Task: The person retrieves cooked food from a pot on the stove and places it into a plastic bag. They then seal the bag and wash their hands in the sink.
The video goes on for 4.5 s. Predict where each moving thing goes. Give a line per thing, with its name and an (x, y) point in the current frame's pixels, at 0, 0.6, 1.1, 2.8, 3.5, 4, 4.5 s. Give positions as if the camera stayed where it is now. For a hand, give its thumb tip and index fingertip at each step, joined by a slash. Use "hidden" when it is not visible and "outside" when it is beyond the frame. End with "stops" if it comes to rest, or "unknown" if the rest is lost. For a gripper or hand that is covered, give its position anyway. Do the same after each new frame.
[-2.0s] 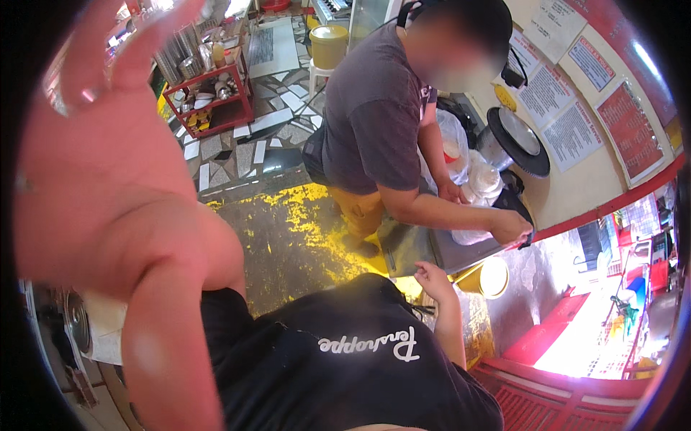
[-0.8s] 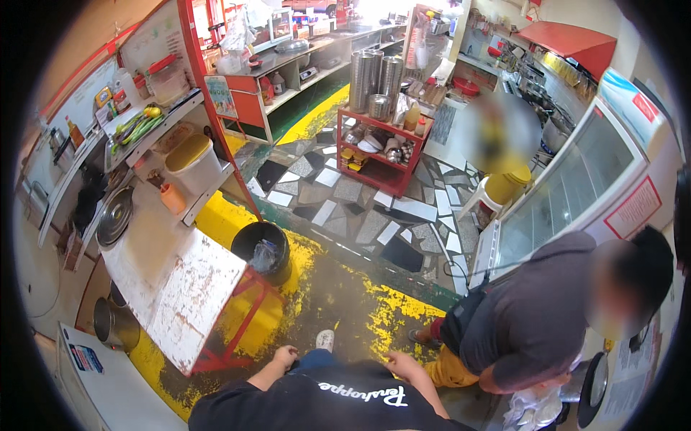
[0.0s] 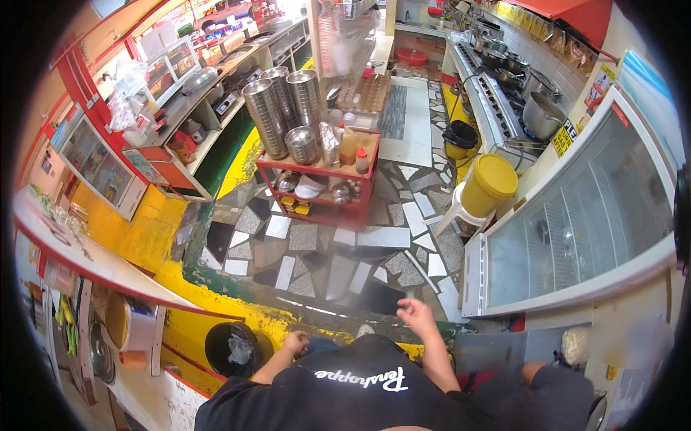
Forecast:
metal skimmer with handle: hidden hidden hidden (461, 5) (513, 58) (516, 61) (511, 51)
left hand: (305, 342)/(305, 337) (372, 219)/(374, 217) (409, 157)/(407, 160) (401, 65)/(401, 66) (460, 66)/(462, 69) (468, 68)/(469, 68) (435, 66)/(434, 68)
right hand: (399, 312)/(400, 304) (437, 224)/(437, 219) (457, 140)/(456, 140) outside (513, 59)/(520, 60) (515, 63)/(519, 64) (518, 48)/(520, 51)

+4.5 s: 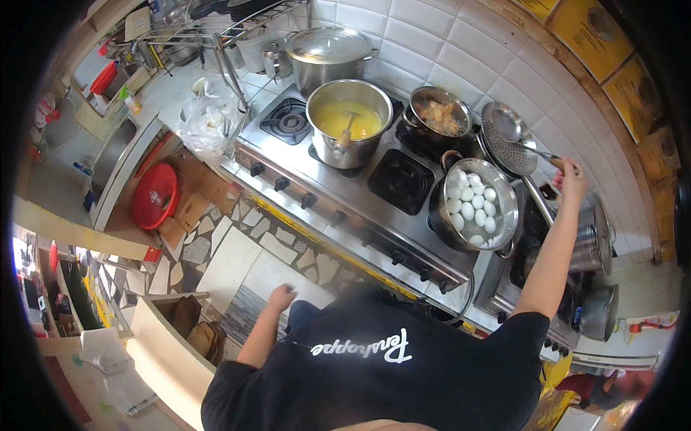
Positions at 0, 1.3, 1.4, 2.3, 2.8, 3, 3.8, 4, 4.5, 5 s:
metal skimmer with handle: (516, 142) (442, 112) (443, 111) (443, 122) (449, 125) (448, 126) (450, 129) (451, 129) (454, 124) (476, 99)
batch of golden fried food pieces: (439, 116) (436, 116) (438, 117) (433, 111) (431, 110) (435, 113) (440, 112) (441, 112) (444, 106) (465, 78)
left hand: (296, 294)/(291, 291) (262, 316)/(263, 320) (264, 316)/(265, 319) (258, 307)/(259, 311) (257, 310)/(256, 313) (256, 310)/(255, 313) (255, 305)/(254, 307) (254, 303)/(253, 306) stops
right hand: (564, 154)/(561, 156) (456, 118)/(453, 112) (459, 117)/(457, 111) (455, 123)/(455, 124) (473, 127)/(471, 128) (478, 129)/(477, 130) (476, 137)/(477, 135) (481, 138)/(480, 135) (488, 133)/(488, 132) (524, 120)/(522, 120)

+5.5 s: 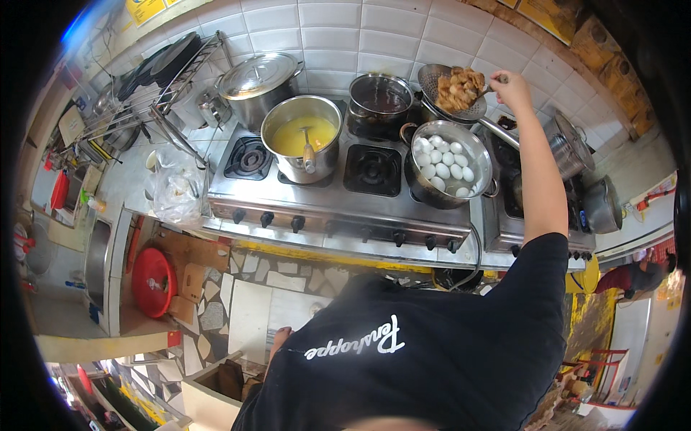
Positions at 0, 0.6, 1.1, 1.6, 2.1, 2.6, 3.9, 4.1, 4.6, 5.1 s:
metal skimmer with handle: (475, 96) (484, 98) (478, 107) (346, 136) hidden hidden hidden hidden hidden hidden
metal tongs: hidden hidden hidden hidden (174, 198) (198, 179) (255, 168) (251, 173) stops
small clear plastic bag: hidden hidden hidden hidden hidden hidden (167, 187) (175, 195) (184, 198) (182, 202)
left hand: (294, 330)/(291, 329) (296, 333)/(294, 332) (295, 323)/(293, 319) (273, 359)/(274, 359) (220, 321)/(222, 320) (167, 202)/(168, 196) (157, 195)/(159, 192) (161, 207)/(164, 203) (165, 220)/(169, 209) (158, 239)/(163, 238)
right hand: (494, 82)/(491, 77) (495, 111)/(498, 102) (486, 133)/(499, 116) (353, 244)/(335, 221) (191, 223)/(190, 212) (211, 189)/(211, 175) (248, 190)/(258, 180) (194, 190)/(196, 184) (193, 194)/(195, 193) (190, 197)/(196, 192)

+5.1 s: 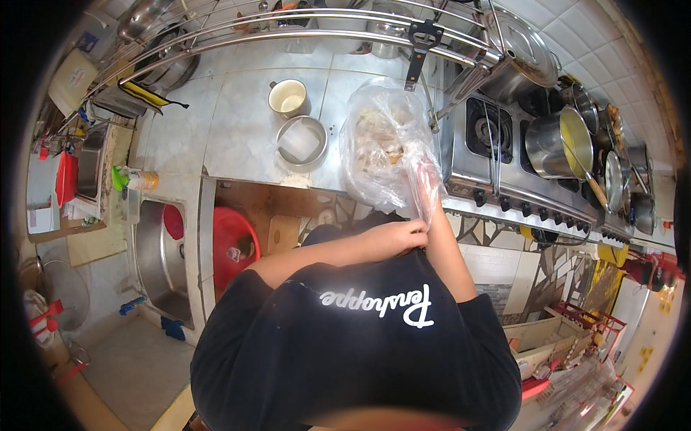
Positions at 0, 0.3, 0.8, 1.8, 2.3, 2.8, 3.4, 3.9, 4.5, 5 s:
large clear plastic bag of pale food pieces: (384, 144) (384, 144) (388, 146) (381, 150) (388, 149) (387, 161) (389, 165) (386, 164) (390, 158) (388, 156)
small clear plastic bag: (423, 183) (438, 170) (410, 155) (405, 157) (405, 138) (408, 153) (402, 173) (402, 172) (407, 161) (407, 155)
left hand: (416, 251)/(419, 246) (395, 234)/(398, 229) (374, 141)/(369, 136) (348, 153)/(333, 138) (369, 146)/(353, 130) (366, 167)/(352, 140) (362, 166)/(344, 145) (362, 164)/(349, 144) (364, 163)/(361, 145) (363, 166)/(358, 149)
right hand: (411, 168)/(411, 159) (452, 152)/(439, 132) (394, 157)/(393, 141) (390, 187)/(390, 158) (383, 151)/(381, 122) (391, 159)/(388, 139) (378, 170)/(390, 151) (375, 178)/(384, 167) (379, 167)/(400, 135) (387, 144)/(401, 130)

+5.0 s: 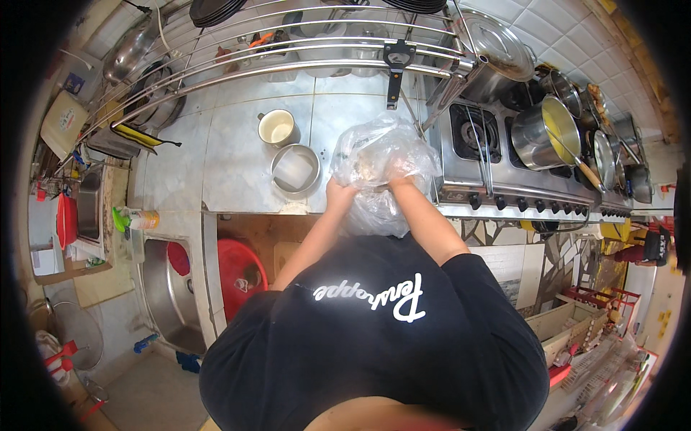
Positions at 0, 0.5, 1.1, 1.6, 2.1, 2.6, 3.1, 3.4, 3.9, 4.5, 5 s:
small clear plastic bag: (398, 169) (396, 170) (404, 184) (401, 200) (414, 206) (403, 191) (389, 182) (389, 178) (420, 202) (421, 182) (402, 188)
left hand: (357, 186)/(351, 170) (346, 183)/(339, 170) (354, 169)/(354, 162) (354, 179)/(353, 174) (353, 172)/(351, 166) (351, 162)/(348, 152) (350, 160)/(346, 151) (350, 160)/(348, 152) (350, 162)/(343, 159) (358, 192)/(338, 170) (360, 195)/(331, 179)
right hand: (378, 161)/(389, 145) (375, 162)/(383, 146) (370, 185)/(369, 171) (375, 205)/(379, 196) (391, 208)/(392, 199) (389, 201)/(388, 193) (375, 185)/(378, 183) (378, 182)/(377, 176) (416, 186)/(409, 184) (399, 182)/(398, 178) (383, 195)/(384, 185)

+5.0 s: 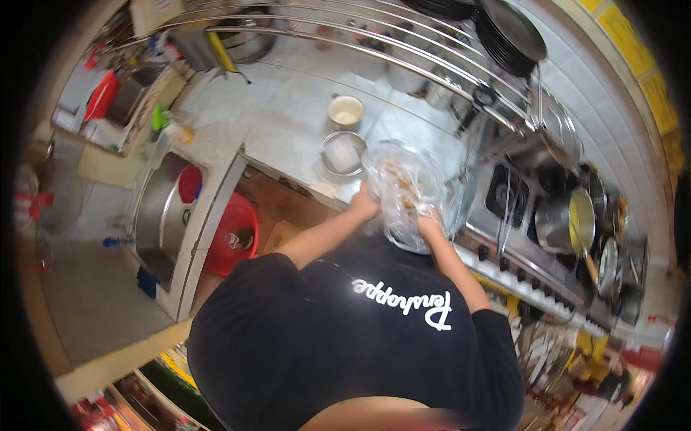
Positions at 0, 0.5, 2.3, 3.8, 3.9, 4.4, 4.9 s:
large clear plastic bag of pale food pieces: (403, 192) (403, 197) (422, 183) (411, 187) stops
small clear plastic bag: (426, 215) (421, 224) (435, 209) (416, 204) (414, 203) (389, 192) (388, 189)
left hand: (388, 205)/(368, 180) (384, 203)/(369, 178) (404, 169)/(406, 167) (370, 208)/(368, 200) (365, 208)/(362, 203) (363, 210)/(359, 204) (370, 203)/(361, 188)
right hand: (407, 214)/(411, 207) (400, 226)/(403, 218) (421, 200)/(425, 194) (396, 209)/(394, 201) (401, 209)/(400, 202) (375, 193)/(376, 186) (372, 192)/(372, 183)

